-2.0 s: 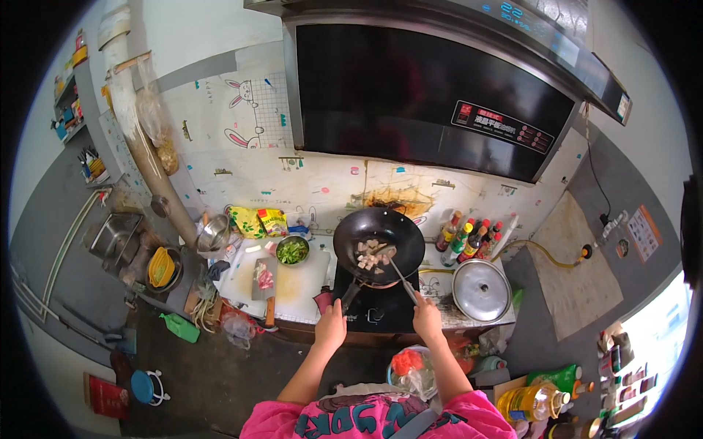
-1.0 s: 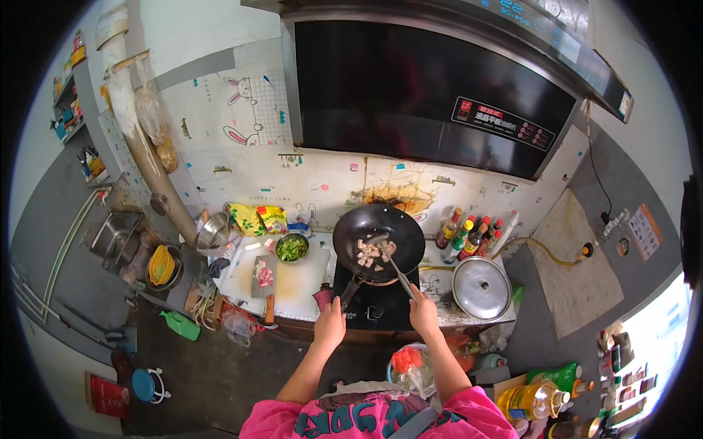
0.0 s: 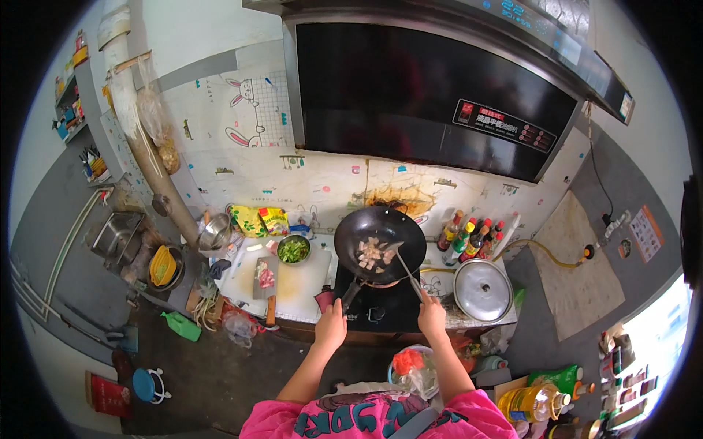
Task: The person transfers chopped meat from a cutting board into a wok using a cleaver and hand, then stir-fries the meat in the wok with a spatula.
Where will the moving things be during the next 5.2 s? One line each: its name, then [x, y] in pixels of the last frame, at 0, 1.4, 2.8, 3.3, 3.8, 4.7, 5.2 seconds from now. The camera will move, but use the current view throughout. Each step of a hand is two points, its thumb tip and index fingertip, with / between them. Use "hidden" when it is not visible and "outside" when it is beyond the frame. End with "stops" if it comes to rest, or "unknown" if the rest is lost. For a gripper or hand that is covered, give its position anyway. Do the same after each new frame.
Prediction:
metal spatula: [406, 271] [401, 268] [391, 269] [397, 273] [393, 271] [390, 266] [390, 256]
right hand: [422, 305]/[423, 289] [416, 303]/[416, 286] [409, 303]/[409, 287] [416, 307]/[416, 290] [408, 307]/[409, 289] [407, 300]/[409, 284] [403, 286]/[406, 271]

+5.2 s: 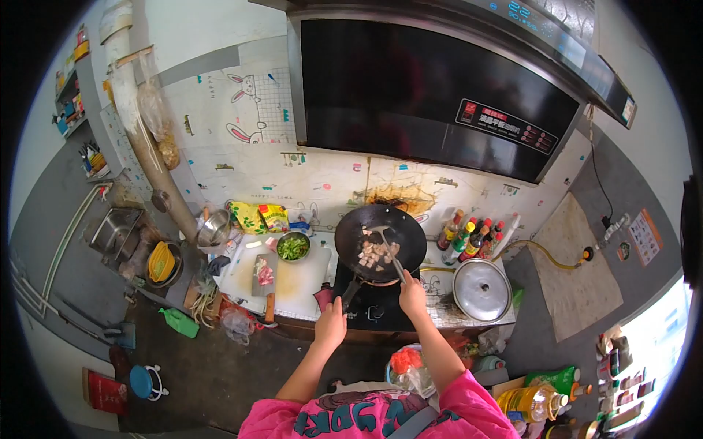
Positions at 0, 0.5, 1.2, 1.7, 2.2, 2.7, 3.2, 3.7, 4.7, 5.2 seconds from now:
metal spatula: [391, 255] [400, 267] [400, 270] [392, 272] [389, 270] [399, 275] [391, 270] [388, 271] [403, 265] [402, 272]
right hand: [404, 285]/[406, 270] [415, 300]/[417, 284] [415, 304]/[415, 288] [410, 305]/[411, 289] [400, 298]/[407, 292] [414, 304]/[417, 296] [403, 300]/[406, 294] [400, 299]/[404, 294] [414, 292]/[418, 281] [416, 298]/[420, 287]

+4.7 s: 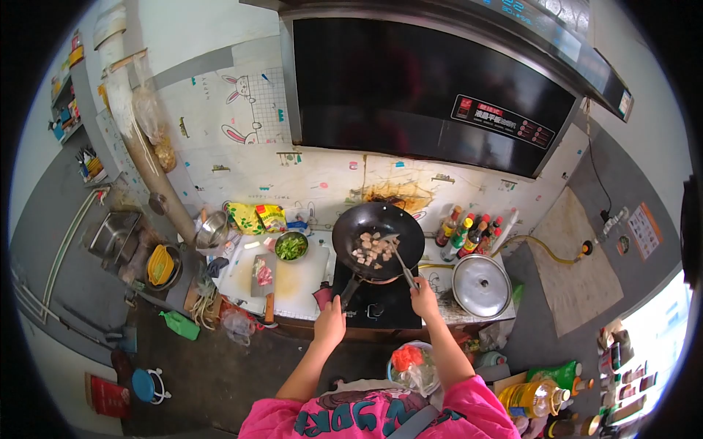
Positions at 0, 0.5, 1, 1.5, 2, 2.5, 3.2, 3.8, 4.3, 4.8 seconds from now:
metal spatula: [401, 262] [400, 269] [407, 275] [398, 277] [400, 273] [395, 275] [398, 280] [391, 278] [396, 278] [385, 270]
right hand: [413, 289]/[417, 279] [415, 295]/[418, 285] [430, 307]/[432, 295] [417, 311]/[419, 299] [416, 307]/[419, 295] [411, 310]/[413, 297] [422, 314]/[423, 301] [410, 312]/[412, 298] [417, 315]/[418, 302] [400, 307]/[403, 293]

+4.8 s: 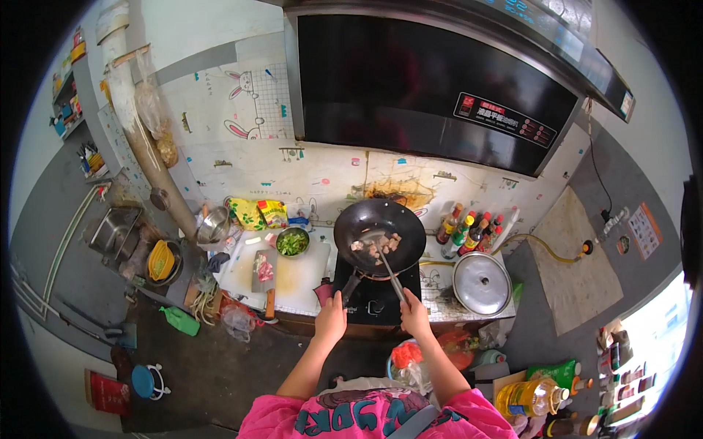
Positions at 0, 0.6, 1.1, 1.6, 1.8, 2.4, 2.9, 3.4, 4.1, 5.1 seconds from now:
metal spatula: [387, 266] [389, 271] [386, 267] [387, 263] [395, 264] [399, 266] [396, 257] [388, 268] [407, 254] [400, 261]
right hand: [402, 302]/[404, 289] [405, 304]/[408, 290] [403, 301]/[406, 286] [406, 303]/[406, 286] [412, 301]/[414, 286] [413, 294]/[417, 283] [406, 283]/[410, 272] [397, 293]/[400, 280] [421, 278]/[418, 280] [412, 289]/[409, 283]

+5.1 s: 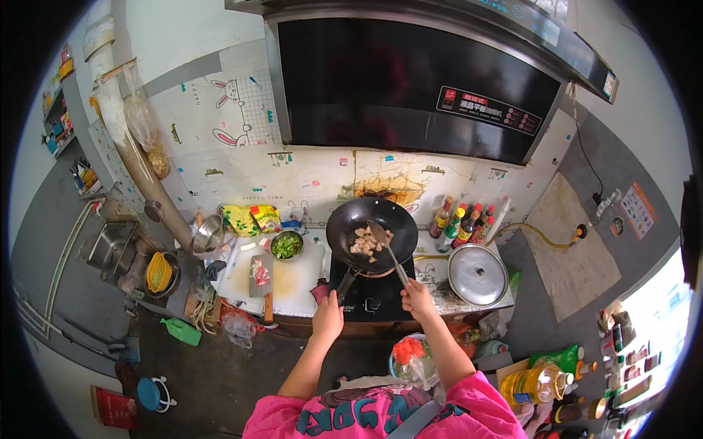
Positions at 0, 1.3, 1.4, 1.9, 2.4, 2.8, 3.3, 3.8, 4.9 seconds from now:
metal spatula: [392, 256] [406, 253] [402, 251] [401, 255] [401, 250] [398, 250] [393, 255] [383, 259] [398, 259]
right hand: [406, 283]/[403, 277] [423, 278]/[421, 281] [423, 278]/[421, 282] [416, 280]/[414, 282] [413, 281]/[410, 279] [408, 277]/[405, 272] [406, 289]/[408, 279] [397, 292]/[398, 281] [418, 291]/[413, 285]

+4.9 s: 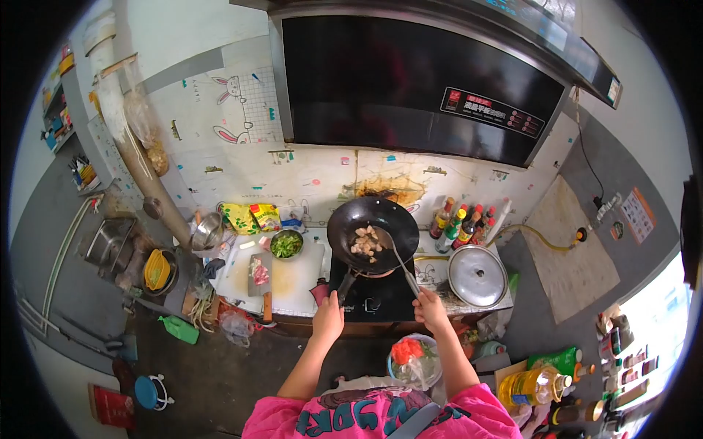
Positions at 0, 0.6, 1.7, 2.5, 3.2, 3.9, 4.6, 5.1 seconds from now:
metal spatula: [400, 260] [405, 259] [399, 257] [383, 270] [396, 264] [397, 258] [406, 261] [396, 260]
right hand: [420, 293]/[415, 287] [417, 291]/[416, 283] [415, 293]/[410, 285] [403, 303]/[405, 289] [412, 299]/[416, 285] [406, 286]/[409, 276] [422, 294]/[426, 283] [409, 291]/[412, 278]

